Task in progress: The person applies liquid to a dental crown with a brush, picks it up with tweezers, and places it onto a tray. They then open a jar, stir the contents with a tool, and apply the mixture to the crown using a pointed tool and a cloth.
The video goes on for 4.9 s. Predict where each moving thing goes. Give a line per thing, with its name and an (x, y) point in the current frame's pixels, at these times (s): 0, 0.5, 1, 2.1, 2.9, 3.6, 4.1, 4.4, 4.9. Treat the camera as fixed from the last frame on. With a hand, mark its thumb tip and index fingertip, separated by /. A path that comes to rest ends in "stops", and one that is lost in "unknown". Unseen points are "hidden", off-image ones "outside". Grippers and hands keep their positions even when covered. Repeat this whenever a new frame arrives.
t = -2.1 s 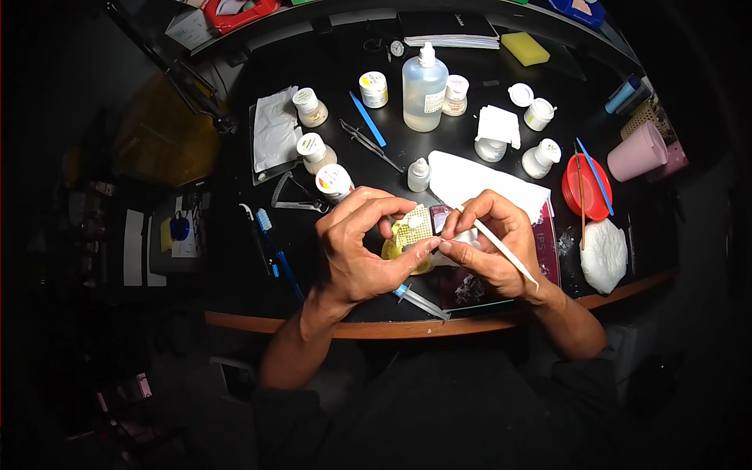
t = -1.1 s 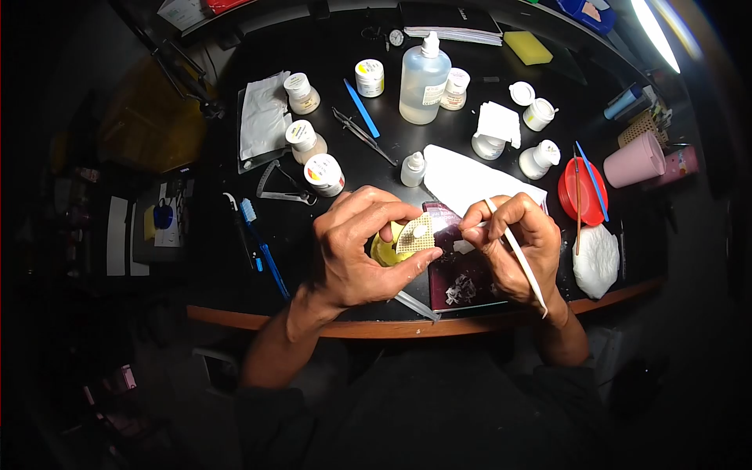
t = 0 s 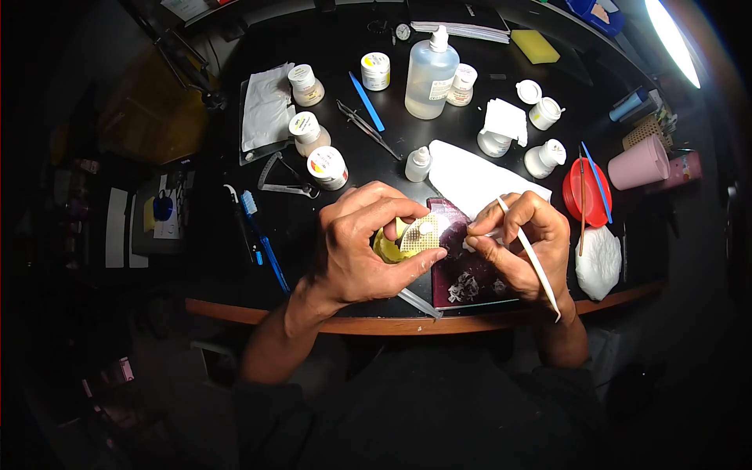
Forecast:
white pointed sculpting tool: (531, 256) (533, 258) (534, 255) (503, 273) stops
small white tissue: (477, 241) (478, 239) (490, 240) (473, 248) stops
right hand: (474, 237)/(505, 236) (478, 232)/(511, 237) (479, 225)/(519, 229) (455, 251)/(483, 249) (446, 251)/(484, 249) (446, 251)/(482, 251) (450, 247)/(488, 251) (451, 257)/(479, 253) (450, 250)/(487, 251)

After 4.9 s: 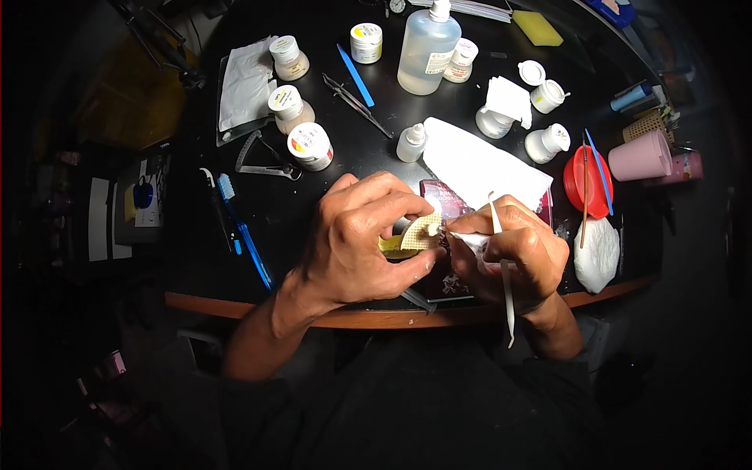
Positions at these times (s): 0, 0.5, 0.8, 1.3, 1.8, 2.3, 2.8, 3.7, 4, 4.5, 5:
white pointed sculpting tool: (504, 268) (499, 273) (496, 280) (494, 284) (492, 284) (490, 283) (499, 279) (555, 248) (540, 249) (538, 251) (539, 244)
small white tissue: (472, 244) (466, 251) (464, 256) (462, 261) (460, 261) (459, 259) (468, 255) (499, 224) (495, 223) (495, 228) (501, 213)
right hand: (448, 242)/(493, 246) (460, 263)/(486, 254) (458, 266)/(485, 258) (452, 276)/(482, 265) (458, 277)/(482, 266) (450, 275)/(483, 265) (462, 271)/(490, 263) (495, 208)/(532, 209) (488, 205)/(525, 213) (474, 221)/(522, 223) (489, 201)/(523, 210)

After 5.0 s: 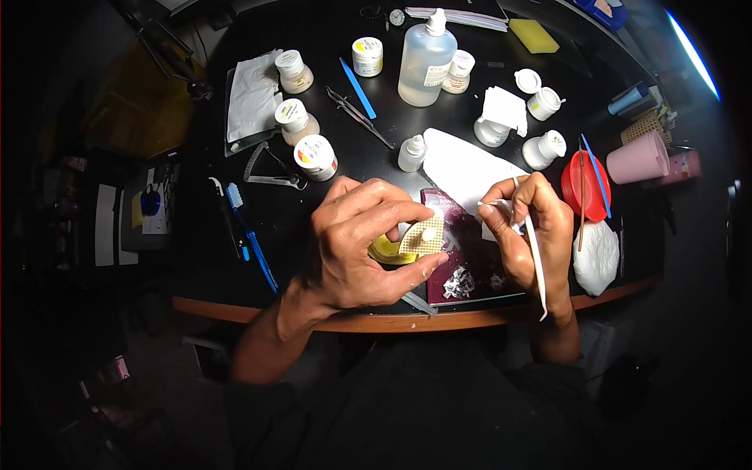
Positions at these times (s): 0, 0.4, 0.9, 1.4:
honeycomb firing tray with dental crown: (423, 235) (420, 234) (419, 234) (378, 232)
white pointed sculpting tool: (535, 247) (522, 249) (516, 248) (551, 226)
left hand: (431, 259)/(428, 216) (427, 257)/(422, 213) (427, 256)/(421, 214) (389, 253)/(374, 209)
right hand: (486, 207)/(518, 215) (498, 220)/(507, 219) (475, 212)/(502, 217) (533, 183)/(527, 183)

